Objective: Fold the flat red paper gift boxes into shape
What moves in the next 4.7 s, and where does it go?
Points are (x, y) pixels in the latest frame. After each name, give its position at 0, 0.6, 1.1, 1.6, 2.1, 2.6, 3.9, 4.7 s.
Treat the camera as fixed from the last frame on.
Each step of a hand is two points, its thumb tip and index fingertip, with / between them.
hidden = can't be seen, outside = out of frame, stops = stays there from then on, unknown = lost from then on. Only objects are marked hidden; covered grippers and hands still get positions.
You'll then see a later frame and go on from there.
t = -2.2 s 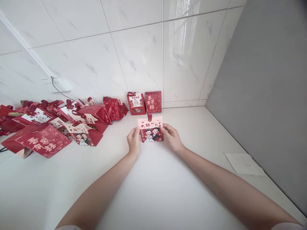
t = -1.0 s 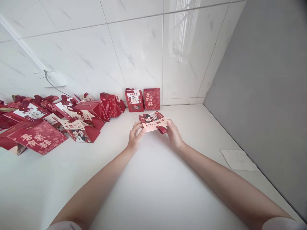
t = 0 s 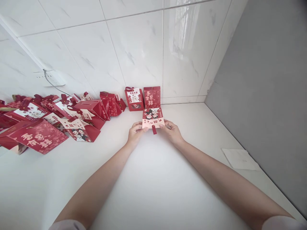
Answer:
red and pink gift box with cartoon couple: (153, 118) (153, 115) (155, 137) (152, 126) (151, 121) (152, 123) (149, 126) (152, 121)
left hand: (148, 128)/(147, 126) (149, 132)/(149, 128) (148, 132)/(147, 126) (149, 130)/(147, 119) (141, 122)/(145, 124) (143, 125)/(148, 122) (142, 129)/(152, 121) (148, 130)/(150, 117)
right hand: (161, 125)/(162, 128) (160, 129)/(161, 125) (162, 129)/(161, 128) (158, 131)/(156, 120) (158, 136)/(156, 119) (160, 126)/(157, 129) (153, 143)/(154, 120) (157, 133)/(153, 121)

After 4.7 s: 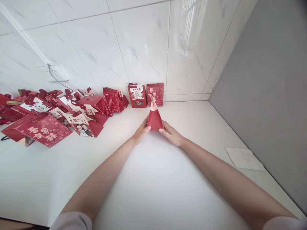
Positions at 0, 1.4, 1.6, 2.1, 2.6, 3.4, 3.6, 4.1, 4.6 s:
red and pink gift box with cartoon couple: (154, 118) (154, 117) (156, 128) (158, 128) (157, 125) (152, 122) (157, 122) stops
left hand: (151, 126)/(152, 114) (151, 127)/(152, 114) (156, 137)/(156, 119) (156, 132)/(157, 120) (152, 126)/(156, 120) unknown
right hand: (159, 129)/(156, 118) (161, 128)/(157, 118) (159, 135)/(161, 114) (160, 128)/(159, 113) unknown

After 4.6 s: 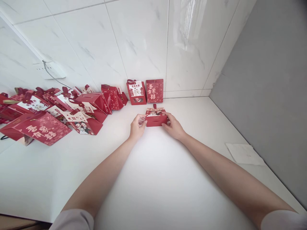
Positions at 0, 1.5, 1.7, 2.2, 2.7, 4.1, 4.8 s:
red and pink gift box with cartoon couple: (156, 118) (156, 120) (156, 121) (156, 121) (155, 112) (151, 113) (157, 118)
left hand: (147, 121)/(146, 117) (148, 119)/(145, 121) (148, 119)/(145, 119) (148, 119)/(150, 115) (147, 120)/(147, 117) (146, 118)/(149, 116) (154, 128)/(149, 113)
right hand: (163, 124)/(162, 113) (167, 115)/(162, 119) (165, 116)/(164, 119) (165, 117)/(167, 109) (164, 121)/(167, 107) (160, 130)/(155, 115) (162, 123)/(171, 105)

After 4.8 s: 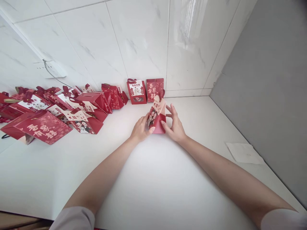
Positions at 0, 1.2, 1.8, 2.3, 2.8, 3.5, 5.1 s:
left hand: (155, 127)/(150, 113) (156, 129)/(153, 114) (148, 121)/(151, 115) (149, 122)/(151, 115) (157, 130)/(149, 113) (142, 118)/(142, 118) unknown
right hand: (162, 122)/(172, 104) (166, 118)/(170, 104) (158, 127)/(158, 112) (158, 127)/(157, 112) (162, 126)/(157, 114) (165, 117)/(167, 116) (171, 111)/(169, 110)

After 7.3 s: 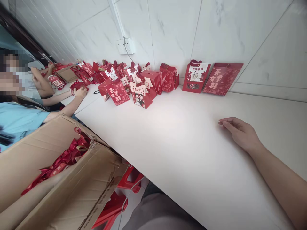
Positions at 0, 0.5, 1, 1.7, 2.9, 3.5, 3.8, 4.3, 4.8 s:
red and pink gift box with cartoon couple: (143, 95) (143, 95) (142, 92) (208, 115) (209, 103) stops
right hand: (224, 122)/(220, 123) (221, 121)/(217, 122) (219, 117)/(214, 118) (228, 110)/(227, 103) (210, 122)/(211, 114) stops

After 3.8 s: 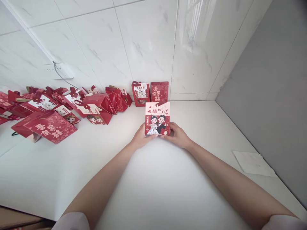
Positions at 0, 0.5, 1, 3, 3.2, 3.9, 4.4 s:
left hand: (157, 135)/(153, 123) (157, 135)/(154, 123) (158, 135)/(155, 123) (152, 130)/(152, 119) (151, 129)/(150, 117) (153, 128)/(150, 117) (151, 128)/(154, 120)
right hand: (162, 136)/(162, 128) (162, 136)/(162, 128) (162, 136)/(163, 128) (164, 137)/(155, 131) (163, 138)/(156, 127) (161, 137)/(160, 120) (161, 134)/(159, 125)

